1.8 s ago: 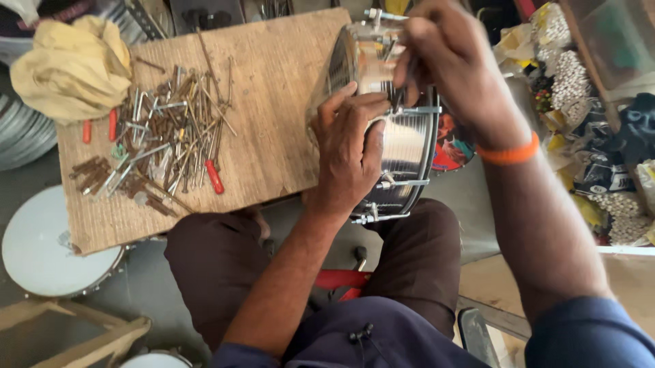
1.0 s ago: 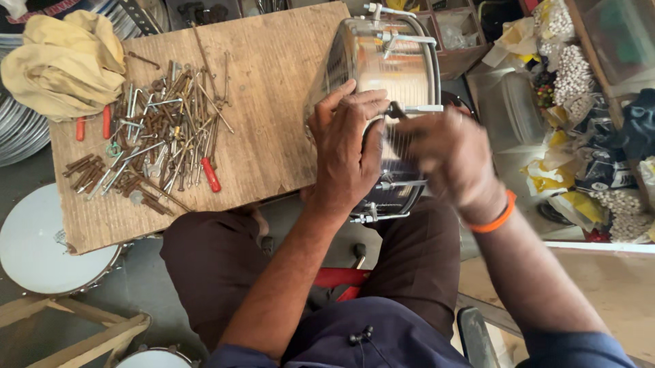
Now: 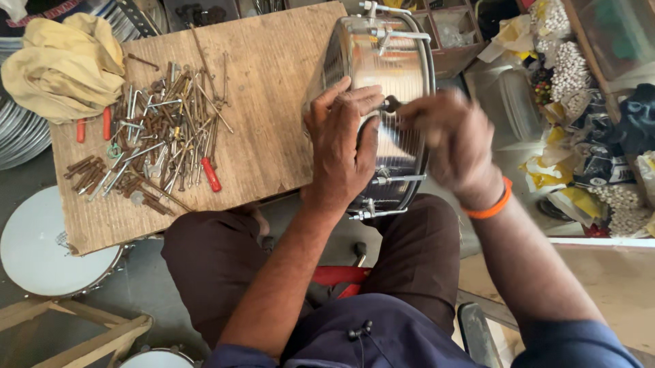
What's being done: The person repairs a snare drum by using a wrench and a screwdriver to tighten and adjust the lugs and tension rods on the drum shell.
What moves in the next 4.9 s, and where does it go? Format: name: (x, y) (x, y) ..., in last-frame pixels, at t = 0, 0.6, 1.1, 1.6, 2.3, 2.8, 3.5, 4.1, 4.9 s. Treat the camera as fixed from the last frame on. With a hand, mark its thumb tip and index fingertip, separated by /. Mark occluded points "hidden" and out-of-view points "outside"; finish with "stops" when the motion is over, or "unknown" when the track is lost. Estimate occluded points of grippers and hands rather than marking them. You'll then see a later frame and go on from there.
chrome snare drum: (375, 112) (367, 118) (356, 130) (364, 130) (371, 116) (372, 112) (365, 118) (363, 110) (365, 103)
small dark open-end wrench: (405, 109) (457, 198) hidden hidden (422, 114) (398, 129) (380, 85) (387, 45) (406, 83)
left hand: (377, 120)/(378, 103) (381, 192)/(378, 173) (374, 144)/(362, 140) (369, 154)/(362, 135) (388, 118)/(383, 109) (378, 120)/(380, 109) (404, 174)/(341, 114) (383, 180)/(371, 129) (395, 155)/(398, 146)
right hand: (424, 119)/(421, 108) (466, 171)/(457, 175) (399, 215)/(403, 207) (427, 208)/(425, 200) (443, 133)/(446, 123) (393, 172)/(399, 159) (372, 34)/(375, 52) outside/(387, 5) (421, 86)/(430, 80)

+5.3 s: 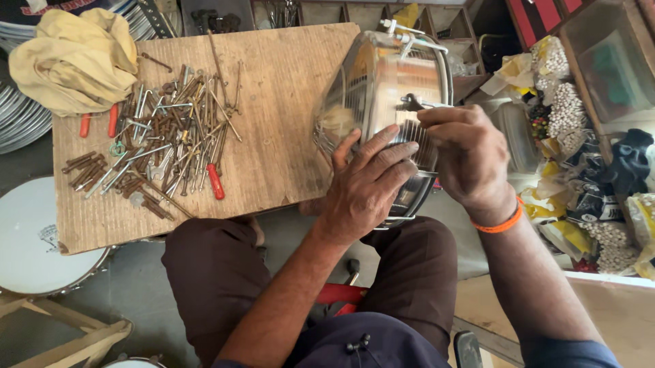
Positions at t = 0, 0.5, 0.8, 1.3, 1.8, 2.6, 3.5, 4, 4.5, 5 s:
chrome snare drum: (385, 125) (389, 126) (390, 125) (392, 125) (388, 122) (393, 132) (388, 151) (378, 143) (380, 129) (381, 136)
small dark open-end wrench: (426, 108) (451, 68) (448, 116) (441, 110) (448, 106) (490, 114) (496, 158) (499, 183) (416, 130) (413, 83)
left hand: (404, 179)/(412, 173) (411, 183)/(415, 179) (408, 186)/(414, 179) (409, 188)/(414, 182) (405, 183)/(412, 176) (408, 191)/(414, 182) (398, 149)/(390, 122) (414, 197)/(367, 124) (420, 198)/(385, 117) (418, 192)/(395, 111)
right hand: (439, 122)/(443, 123) (486, 48)/(481, 46) (480, 123)/(484, 120) (458, 96)/(452, 96) (483, 104)/(483, 97) (517, 94)/(501, 100) (409, 218)/(419, 205) (505, 177)/(493, 171) (427, 154)/(430, 149) (426, 28)/(419, 42)

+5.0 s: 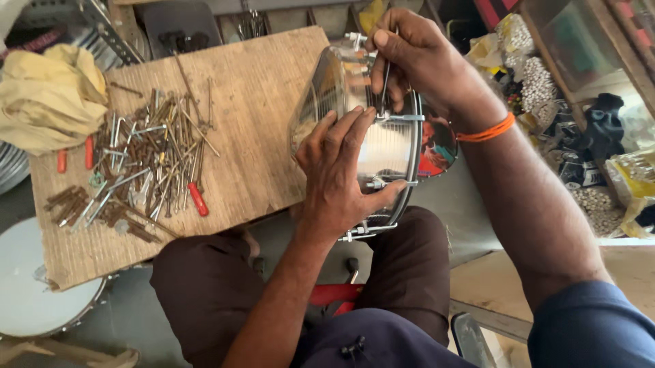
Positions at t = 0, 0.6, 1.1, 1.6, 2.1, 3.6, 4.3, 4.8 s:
small dark open-end wrench: (385, 84) (390, 122) (416, 95) (400, 112) (416, 108) hidden hidden (397, 124)
left hand: (402, 188)/(370, 112) (400, 184)/(369, 112) (398, 187)/(366, 113) (400, 188)/(370, 116) (399, 188)/(365, 114) (378, 169)/(367, 161) (360, 134)/(339, 118) (349, 118)/(347, 111)
right hand: (390, 30)/(386, 43) (406, 137)/(407, 135) (446, 76)/(439, 82) (422, 86)/(414, 93) (448, 92)/(442, 91) (379, 228)/(393, 224) (425, 210)/(418, 202) (423, 140)/(422, 132)

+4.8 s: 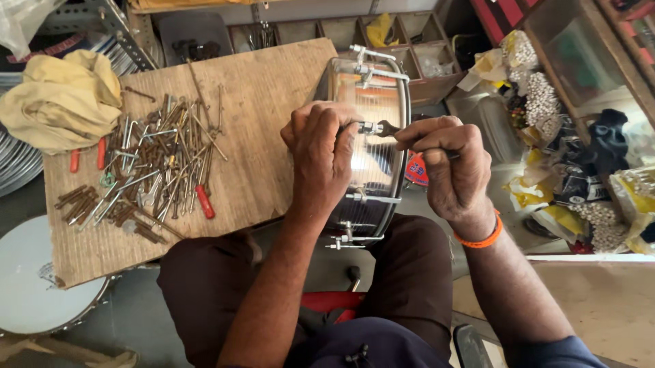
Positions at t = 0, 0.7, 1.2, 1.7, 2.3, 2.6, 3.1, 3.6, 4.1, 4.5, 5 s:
chrome snare drum: (358, 146) (364, 139) (360, 144) (358, 141) (356, 140) (357, 140) (363, 145) (347, 149) (332, 180) (341, 172) (317, 175)
small dark open-end wrench: (403, 134) (384, 127) (425, 90) (380, 133) (422, 101) (381, 132) (412, 86) hidden hidden hidden (388, 188)
left hand: (356, 127)/(354, 120) (369, 159)/(371, 112) (367, 161)/(367, 113) (361, 158)/(365, 111) (365, 159)/(366, 110) (363, 157)/(366, 108) (371, 160)/(375, 112) (362, 199)/(355, 186) (347, 166)/(334, 158) (341, 176)/(331, 151) (328, 183)/(317, 164)
right hand: (428, 149)/(427, 142) (384, 158)/(388, 151) (450, 60)/(437, 70) (382, 167)/(390, 158) (450, 77)/(442, 83) (385, 162)/(389, 155) (431, 44)/(424, 57) (389, 239)/(392, 230) (369, 241)/(382, 233) (376, 233)/(384, 225) (407, 192)/(413, 184)

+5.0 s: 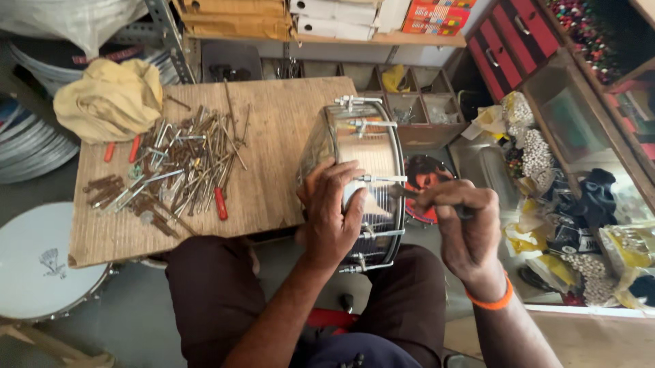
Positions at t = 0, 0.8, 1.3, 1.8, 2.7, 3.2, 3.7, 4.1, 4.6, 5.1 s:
chrome snare drum: (356, 182) (353, 172) (353, 176) (351, 174) (349, 174) (354, 175) (355, 171) (359, 176) (358, 163) (357, 168)
small dark open-end wrench: (425, 198) (373, 181) (405, 170) (367, 180) (374, 170) (382, 139) (372, 175) (385, 135) hidden hidden
left hand: (364, 191)/(358, 171) (367, 188)/(361, 170) (362, 180)/(352, 161) (362, 180)/(355, 160) (360, 177)/(354, 159) (366, 182)/(363, 161) (365, 177)/(361, 158) (369, 182)/(365, 162) (376, 185)/(368, 166) (381, 193)/(364, 186)
right hand: (442, 203)/(448, 197) (385, 196)/(385, 183) (431, 169)/(427, 161) (366, 223)/(360, 212) (383, 190)/(389, 182) (383, 102)/(380, 111) (380, 198)/(379, 195) (394, 99)/(391, 106) (395, 242)/(401, 234) (383, 252)/(390, 245)

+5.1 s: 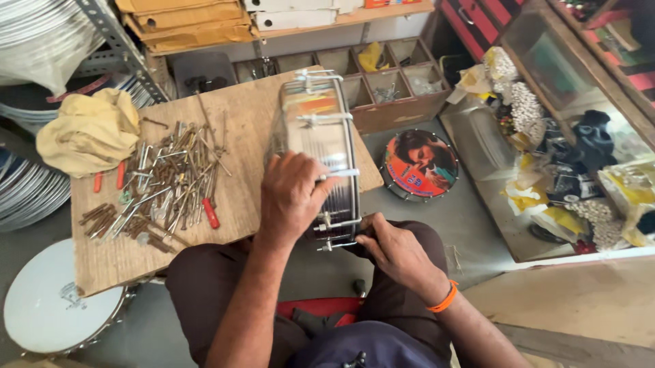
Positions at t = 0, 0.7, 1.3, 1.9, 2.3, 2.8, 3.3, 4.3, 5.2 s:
chrome snare drum: (315, 159) (320, 158) (307, 163) (309, 161) (310, 161) (310, 161) (315, 169) (340, 173) (320, 158)
small dark open-end wrench: hidden hidden (325, 151) (324, 127) (334, 145) (331, 130) hidden hidden (416, 155)
left hand: (340, 179)/(319, 176) (320, 166)/(310, 141) (312, 161)/(300, 140) (323, 168)/(311, 142) (323, 165)/(312, 140) (323, 166)/(313, 142) (346, 213)/(332, 194) (333, 161)/(326, 148) (338, 170)/(307, 143)
right hand: (361, 236)/(368, 228) (384, 219)/(390, 210) (342, 153)/(339, 150) (326, 78)/(321, 85) (354, 135)/(362, 127) (337, 83)/(336, 89) (386, 229)/(386, 221) (373, 209)/(385, 209) (430, 145)/(430, 142)

